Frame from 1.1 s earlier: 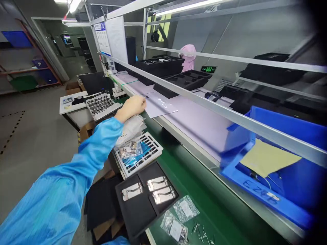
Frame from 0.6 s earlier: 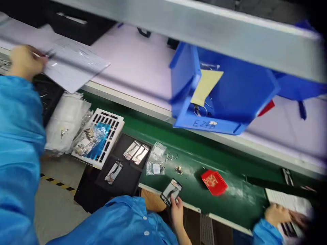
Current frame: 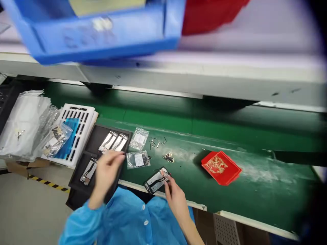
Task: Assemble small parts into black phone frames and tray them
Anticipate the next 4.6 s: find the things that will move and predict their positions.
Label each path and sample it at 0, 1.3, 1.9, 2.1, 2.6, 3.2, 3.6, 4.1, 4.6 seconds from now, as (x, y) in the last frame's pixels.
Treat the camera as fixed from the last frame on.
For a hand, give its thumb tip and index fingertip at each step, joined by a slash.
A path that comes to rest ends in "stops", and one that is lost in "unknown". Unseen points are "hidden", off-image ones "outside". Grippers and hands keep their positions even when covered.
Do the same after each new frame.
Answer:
black tweezers: (119, 154) (175, 182) (174, 185) (173, 185) (174, 185) (173, 184) stops
left hand: (124, 154)/(124, 155) (157, 191)/(156, 175) (158, 190)/(157, 174) (158, 190)/(157, 175) (157, 189)/(155, 175) (158, 190)/(155, 176) stops
right hand: (164, 183)/(163, 180) (173, 185)/(170, 179) (171, 186)/(171, 184) (170, 186)/(170, 184) (171, 185)/(171, 183) (170, 185)/(171, 183) stops

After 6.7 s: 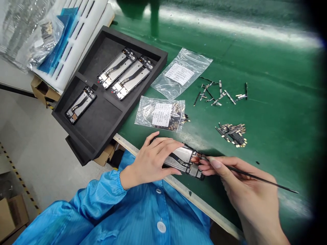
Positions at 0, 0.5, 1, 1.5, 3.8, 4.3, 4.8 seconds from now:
black phone frame: (181, 159) (181, 159) (180, 160) (181, 158) (133, 133) (137, 137) (142, 137)
black tweezers: (244, 174) (244, 170) (242, 164) (245, 164) hidden hidden (184, 169)
left hand: (185, 172)/(182, 146) (186, 176)/(183, 146) (186, 177)/(183, 146) (186, 177)/(183, 147) (119, 121)/(138, 105) (129, 127)/(146, 106) (141, 133)/(151, 107)
right hand: (208, 161)/(207, 161) (209, 158)/(208, 156) (207, 154)/(206, 156) (206, 153)/(205, 155) unknown

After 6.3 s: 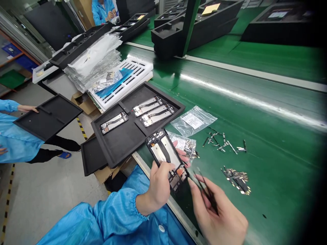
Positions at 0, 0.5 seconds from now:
black tweezers: (206, 192) (198, 189)
right hand: (194, 183)/(198, 178) (194, 184)/(190, 177)

